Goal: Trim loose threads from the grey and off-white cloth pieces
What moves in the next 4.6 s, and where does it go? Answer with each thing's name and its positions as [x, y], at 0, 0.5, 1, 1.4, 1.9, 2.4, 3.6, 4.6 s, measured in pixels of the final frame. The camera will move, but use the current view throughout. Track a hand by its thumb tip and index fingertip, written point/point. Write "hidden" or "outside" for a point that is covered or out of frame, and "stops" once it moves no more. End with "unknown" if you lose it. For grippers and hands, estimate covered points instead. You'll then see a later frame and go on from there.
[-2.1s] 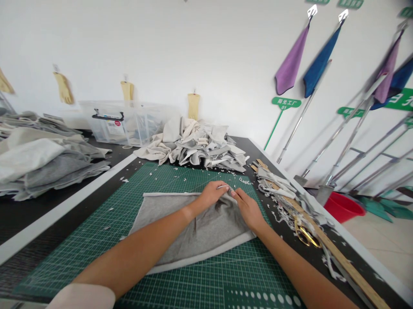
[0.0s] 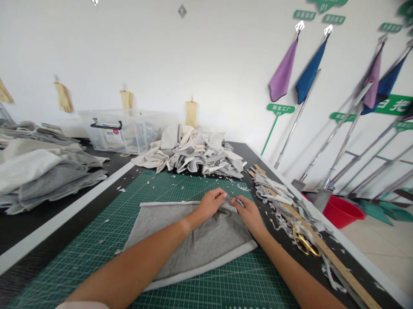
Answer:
grey cloth with white trim: [196, 238] [195, 236] [196, 236] [195, 237] [193, 236] [194, 237] [194, 239] [188, 223]
left hand: [226, 194]/[227, 199] [229, 196]/[229, 201] [229, 197]/[230, 201] [227, 198]/[229, 201] [227, 199]/[228, 201] [227, 198]/[228, 201] [227, 200]/[229, 199] [214, 165]/[217, 166]
right hand: [233, 200]/[233, 205] [234, 200]/[233, 207] [233, 201]/[233, 208] [231, 201]/[231, 208] [231, 202]/[231, 209] [231, 201]/[232, 209] [231, 202]/[236, 210] [232, 214]/[237, 219]

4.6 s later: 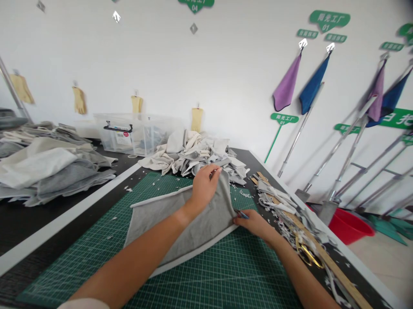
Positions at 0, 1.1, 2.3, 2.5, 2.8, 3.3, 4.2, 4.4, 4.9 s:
grey cloth with white trim: [192, 225] [198, 213] [203, 197] [202, 201] [202, 224] [185, 242] [186, 245] stops
blue-handled thread snips: [241, 214] hidden [353, 146] [400, 143] [354, 150] [238, 189] [233, 193] stops
left hand: [220, 170]/[222, 171] [218, 146]/[221, 148] [140, 84]/[149, 98] [97, 66]/[119, 82] [137, 116]/[143, 125] [185, 172]/[185, 171] [222, 197]/[221, 198] stops

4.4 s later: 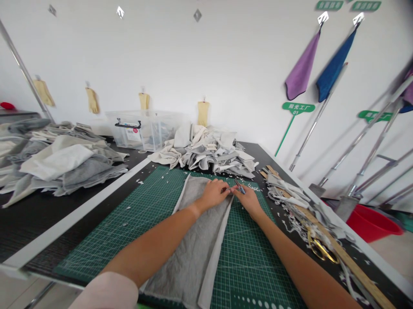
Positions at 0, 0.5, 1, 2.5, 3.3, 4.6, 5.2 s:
blue-handled thread snips: [240, 187] [241, 185] [240, 188] [232, 188] hidden hidden [231, 188]

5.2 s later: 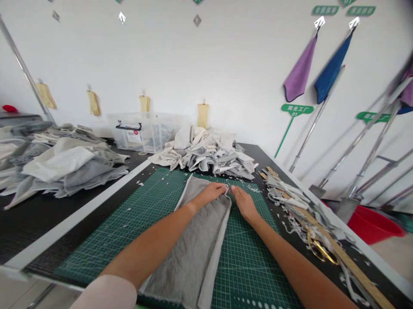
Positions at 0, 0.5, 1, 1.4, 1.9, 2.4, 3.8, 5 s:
blue-handled thread snips: [231, 190] [235, 192] [236, 192] [238, 191] [239, 191] [238, 192] [235, 192] [230, 190]

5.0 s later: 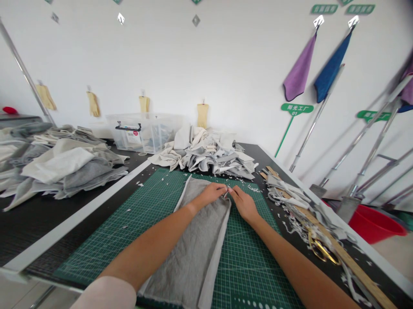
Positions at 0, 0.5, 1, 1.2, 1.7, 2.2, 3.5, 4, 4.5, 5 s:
grey cloth with white trim: [195, 236] [195, 236] [195, 236] [195, 236] [195, 236] [196, 233] [185, 170] [189, 199] [194, 224] [198, 222]
blue-handled thread snips: [230, 191] [231, 190] [233, 190] [238, 191] [240, 191] [232, 191] [237, 181] [256, 192] [234, 200] [238, 195]
left hand: [228, 189]/[226, 196] [229, 188]/[228, 196] [228, 188]/[229, 195] [228, 188]/[228, 195] [228, 190]/[228, 194] [224, 175]/[224, 176] [153, 101]/[158, 103] [154, 133]/[152, 138] [186, 165]/[180, 167] [217, 207]/[218, 199]
right hand: [232, 190]/[233, 197] [233, 189]/[233, 197] [235, 186]/[233, 194] [232, 189]/[233, 190] [234, 189]/[233, 191] [227, 189]/[227, 193] [232, 185]/[231, 186] [252, 207]/[248, 204] [232, 212]/[232, 207] [233, 203]/[234, 205]

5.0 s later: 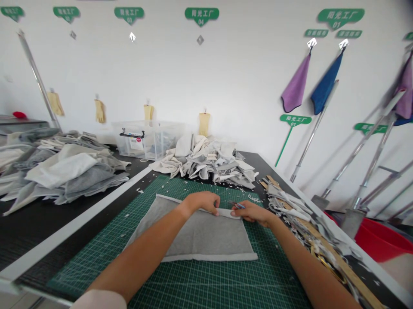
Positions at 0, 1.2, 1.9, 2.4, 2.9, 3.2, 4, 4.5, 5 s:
blue-handled thread snips: [238, 205] [241, 200] [243, 197] [244, 196] [245, 197] [243, 194] stops
left hand: [217, 216]/[218, 208] [230, 205]/[229, 207] [235, 209]/[232, 201] [231, 202]/[228, 205] unknown
right hand: [233, 213]/[234, 214] [235, 207]/[234, 203] [235, 202]/[241, 206] [236, 202]/[236, 200] [237, 201]/[237, 199] [236, 200]/[238, 202] [234, 201]/[234, 201] [236, 199]/[243, 205] [234, 200]/[234, 203]

